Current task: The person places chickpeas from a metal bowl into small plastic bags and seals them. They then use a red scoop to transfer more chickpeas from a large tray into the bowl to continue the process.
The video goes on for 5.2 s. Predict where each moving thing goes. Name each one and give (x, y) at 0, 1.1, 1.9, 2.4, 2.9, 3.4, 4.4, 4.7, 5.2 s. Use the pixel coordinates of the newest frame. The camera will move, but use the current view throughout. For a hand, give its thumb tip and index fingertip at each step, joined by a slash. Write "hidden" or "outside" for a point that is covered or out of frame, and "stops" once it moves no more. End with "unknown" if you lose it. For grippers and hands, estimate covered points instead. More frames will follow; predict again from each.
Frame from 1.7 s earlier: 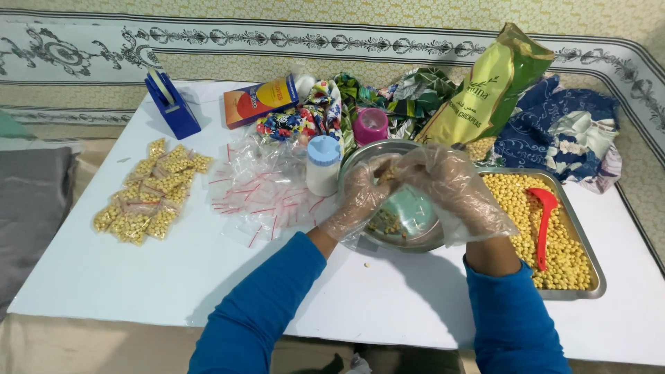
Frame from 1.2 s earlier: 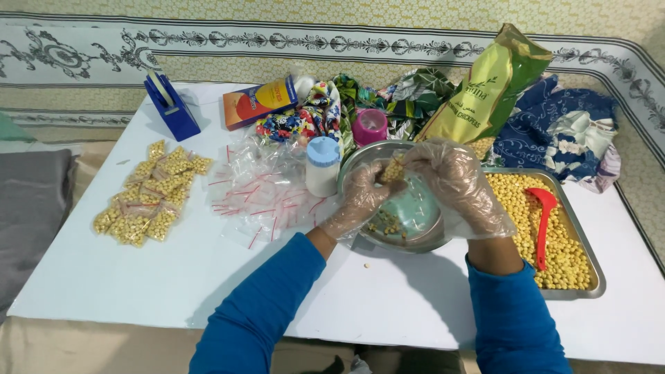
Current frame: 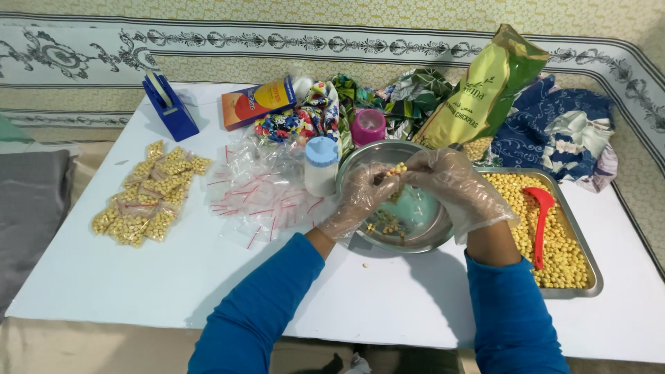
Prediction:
left hand: (400, 175)/(390, 178) (400, 171)/(396, 174) (396, 168)/(395, 178) (393, 162)/(394, 150) (389, 157)/(385, 151) (387, 163)/(384, 148) (397, 156)/(391, 153) (403, 163)/(393, 155) (395, 164)/(394, 154)
right hand: (402, 178)/(400, 172) (400, 173)/(398, 173) (398, 165)/(396, 166) (406, 169)/(399, 162) (400, 161)/(394, 154) (399, 158)/(398, 152) (397, 159)/(397, 156) (399, 159)/(400, 158) (385, 182)/(388, 174)

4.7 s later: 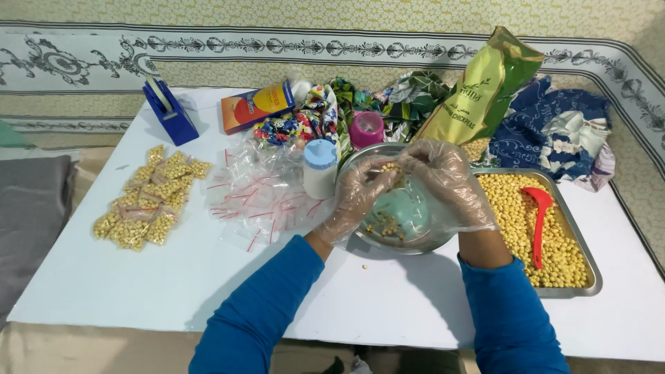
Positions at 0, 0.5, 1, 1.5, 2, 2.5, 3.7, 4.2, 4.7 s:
small plastic bag of chickpeas: (394, 176) (387, 181) (386, 177) (388, 180) (385, 179) (386, 181) (386, 186) (392, 185) (294, 223)
left hand: (402, 165)/(392, 158) (394, 166)/(393, 156) (399, 179)/(398, 168) (402, 172)/(402, 171) (397, 172)/(398, 172) (397, 172)/(393, 171) (387, 166)/(392, 175) (387, 174)/(389, 172) (263, 236)/(265, 232)
right hand: (399, 161)/(399, 160) (384, 184)/(387, 176) (389, 172)/(389, 167) (389, 170)/(391, 168) (385, 176)/(388, 172) (390, 176)/(393, 172) (389, 171)/(389, 174) (399, 177)/(398, 168) (282, 224)/(291, 220)

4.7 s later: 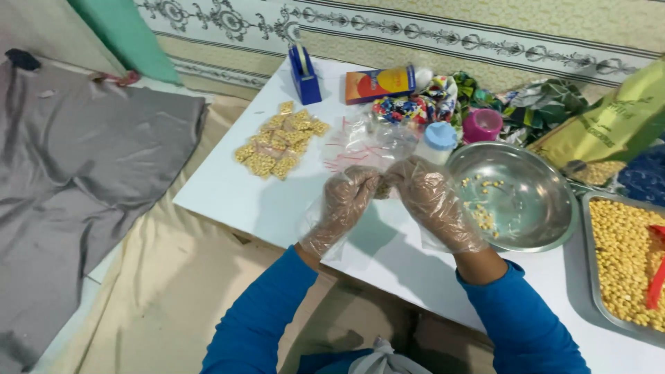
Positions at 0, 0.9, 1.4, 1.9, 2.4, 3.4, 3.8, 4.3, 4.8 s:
small plastic bag of chickpeas: (382, 187) (244, 149) (241, 152) (238, 156) stops
red plastic scoop: (660, 268) (660, 268) (660, 268) (660, 268) (660, 268) (660, 268) outside outside outside
left hand: (377, 176)/(379, 174) (221, 147)/(214, 133) (237, 153)/(226, 133) (238, 152)/(222, 128) (267, 148)/(263, 123) (654, 232)/(662, 214) outside/(654, 228) (658, 237)/(660, 220) outside
right hand: (390, 174)/(400, 172) (241, 142)/(241, 144) (209, 128)/(224, 128) (239, 147)/(242, 142) (279, 147)/(278, 129) outside outside outside outside

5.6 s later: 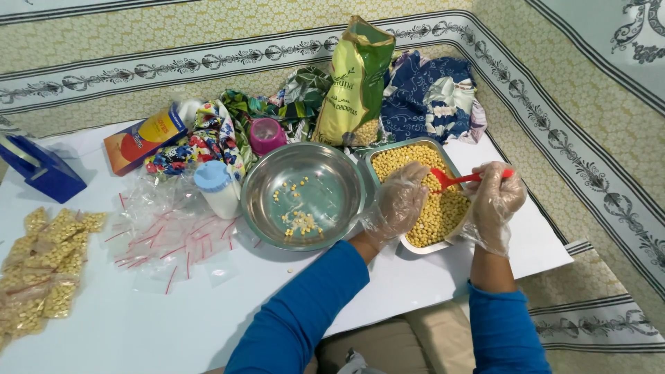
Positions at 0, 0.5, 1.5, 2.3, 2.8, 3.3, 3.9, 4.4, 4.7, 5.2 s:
red plastic scoop: (457, 180) (453, 175) (270, 177) (415, 152) (452, 176) (459, 185) (462, 183) (425, 171) (347, 166) (260, 180)
left hand: (425, 186)/(428, 168) (415, 167)/(417, 154) (273, 172)/(267, 162) (394, 177)/(386, 152) (418, 198)/(418, 190) (425, 183)/(426, 181) (431, 173)/(431, 164) (391, 165)/(391, 155) (320, 168)/(321, 157) (262, 180)/(251, 164)
right hand: (495, 162)/(481, 171) (501, 155)/(487, 167) (282, 173)/(278, 184) (449, 144)/(435, 149) (447, 168)/(451, 191) (488, 166)/(474, 178) (504, 166)/(493, 171) (467, 149)/(453, 157) (386, 136)/(374, 147) (275, 171)/(269, 174)

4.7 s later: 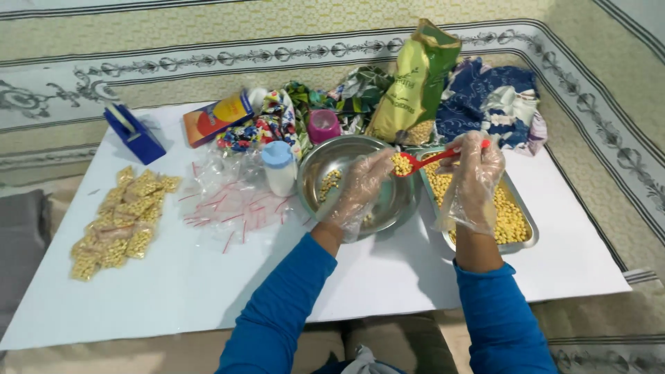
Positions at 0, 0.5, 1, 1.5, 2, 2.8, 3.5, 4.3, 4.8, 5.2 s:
red plastic scoop: (426, 161) (341, 163) (336, 168) (417, 145) (519, 168) (523, 193) (519, 178) (348, 157) (338, 164) (413, 151)
left hand: (395, 160)/(395, 150) (331, 167)/(321, 151) (332, 171)/(328, 154) (382, 174)/(384, 153) (482, 204)/(478, 175) (475, 190)/(475, 180) (476, 169)/(478, 160) (322, 159)/(323, 144) (322, 168)/(321, 151) (384, 168)/(384, 150)
right hand: (472, 134)/(458, 144) (357, 157)/(351, 159) (343, 174)/(342, 172) (452, 140)/(440, 149) (540, 166)/(530, 168) (567, 182)/(545, 192) (570, 162)/(546, 170) (364, 149)/(358, 158) (335, 161)/(343, 177) (448, 144)/(435, 153)

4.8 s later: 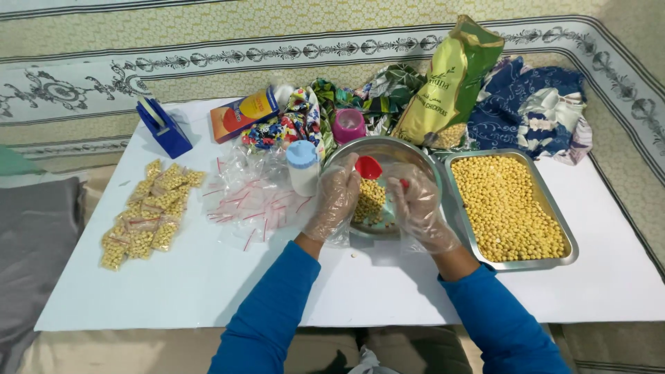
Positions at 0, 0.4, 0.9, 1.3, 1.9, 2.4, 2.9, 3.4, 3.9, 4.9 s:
red plastic scoop: (380, 173) (465, 162) (582, 192) (564, 210) (582, 216) (576, 207) (498, 175) (389, 182) (378, 184) (550, 173)
left hand: (357, 173)/(356, 155) (428, 178)/(429, 159) (530, 214)/(518, 194) (519, 217)/(512, 205) (531, 199)/(529, 188) (529, 191)/(526, 179) (459, 166)/(455, 157) (343, 187)/(351, 176) (364, 178)/(364, 178) (500, 206)/(498, 188)
right hand: (378, 170)/(385, 187) (509, 156)/(491, 165) (603, 193)/(593, 195) (555, 213)/(547, 219) (643, 205)/(618, 213) (643, 197)/(617, 203) (547, 156)/(529, 167) (410, 170)/(401, 180) (385, 187)/(381, 191) (578, 175)/(563, 176)

